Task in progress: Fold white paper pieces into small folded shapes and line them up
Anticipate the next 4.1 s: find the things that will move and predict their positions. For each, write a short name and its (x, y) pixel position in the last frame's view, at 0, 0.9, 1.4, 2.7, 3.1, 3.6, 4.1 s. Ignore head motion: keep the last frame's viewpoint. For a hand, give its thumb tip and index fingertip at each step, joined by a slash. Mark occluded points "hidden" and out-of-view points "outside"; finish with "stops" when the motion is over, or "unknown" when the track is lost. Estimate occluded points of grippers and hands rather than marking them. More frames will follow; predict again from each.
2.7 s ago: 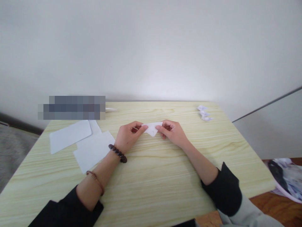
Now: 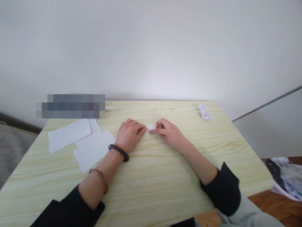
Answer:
right hand: (159, 130)/(149, 134) (158, 134)/(155, 130) (151, 130)/(151, 128) (153, 129)/(151, 129) (154, 128)/(152, 128) (153, 129)/(149, 128) (157, 126)/(153, 127)

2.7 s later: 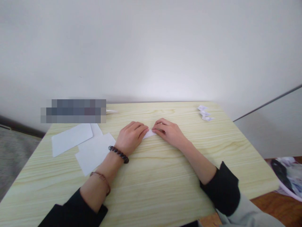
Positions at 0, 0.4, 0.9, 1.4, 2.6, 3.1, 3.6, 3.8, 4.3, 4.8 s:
small folded white paper: (149, 134) (151, 131) (151, 130) (151, 128) stops

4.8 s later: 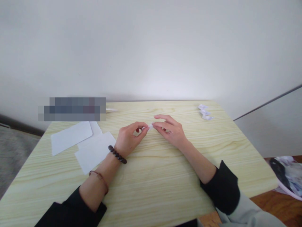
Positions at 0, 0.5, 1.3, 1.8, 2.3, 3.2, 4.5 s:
small folded white paper: (151, 126) (152, 127) (151, 127) (149, 126) (149, 129) (146, 133) (151, 126)
left hand: (147, 128)/(147, 127) (149, 130)/(150, 130) (148, 128)/(150, 128) (148, 129)/(148, 123) (149, 130)/(151, 128) (150, 129)/(150, 134) (151, 128)/(147, 124)
right hand: (156, 127)/(152, 126) (156, 128)/(152, 129) (155, 128)/(152, 130) (156, 127)/(153, 126) (155, 127)/(154, 127) (155, 131)/(153, 130) (159, 128)/(160, 133)

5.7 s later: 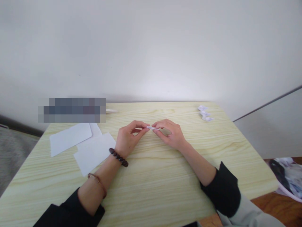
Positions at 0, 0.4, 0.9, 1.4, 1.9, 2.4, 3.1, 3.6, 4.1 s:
left hand: (150, 129)/(148, 127) (150, 129)/(148, 128) (149, 129)/(148, 129) (148, 127)/(146, 124) (146, 130)/(148, 130) (145, 123)/(148, 128) (150, 132)/(151, 132) (149, 131)/(148, 131) (148, 129)/(146, 131)
right hand: (156, 131)/(155, 131) (156, 130)/(154, 130) (155, 130)/(153, 131) (155, 128)/(156, 130) (154, 128)/(156, 127) (155, 128)/(156, 127) (154, 130)/(153, 129) (154, 129)/(153, 125) (157, 124)/(155, 127)

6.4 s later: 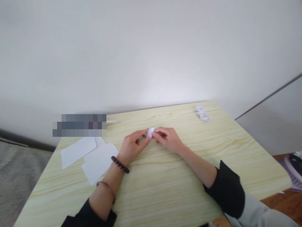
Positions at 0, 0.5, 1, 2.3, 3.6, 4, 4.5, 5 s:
left hand: (150, 138)/(149, 130) (150, 137)/(149, 131) (150, 138)/(149, 130) (147, 136)/(147, 127) (150, 136)/(148, 134) (150, 137)/(148, 142) (148, 137)/(148, 134) (149, 136)/(150, 130)
right hand: (152, 134)/(151, 137) (152, 134)/(152, 137) (153, 135)/(154, 139) (152, 137)/(156, 143) (153, 136)/(159, 144) (155, 136)/(161, 144) (154, 135)/(160, 142) (152, 137)/(152, 133)

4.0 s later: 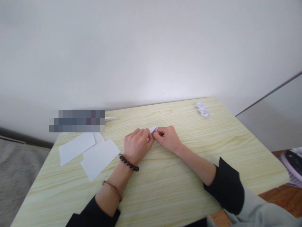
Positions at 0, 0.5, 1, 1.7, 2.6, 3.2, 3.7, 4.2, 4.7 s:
left hand: (150, 134)/(147, 139) (148, 133)/(148, 131) (148, 133)/(150, 127) (146, 133)/(150, 125) (152, 134)/(151, 127) (151, 130)/(153, 130) (153, 134)/(153, 130) (154, 134)/(152, 133) (154, 133)/(152, 134)
right hand: (155, 133)/(161, 141) (154, 132)/(160, 139) (152, 133)/(152, 130) (155, 132)/(149, 131) (153, 133)/(154, 132) (152, 134)/(154, 136) (153, 132)/(157, 136) (153, 131)/(158, 135) (153, 131)/(160, 136)

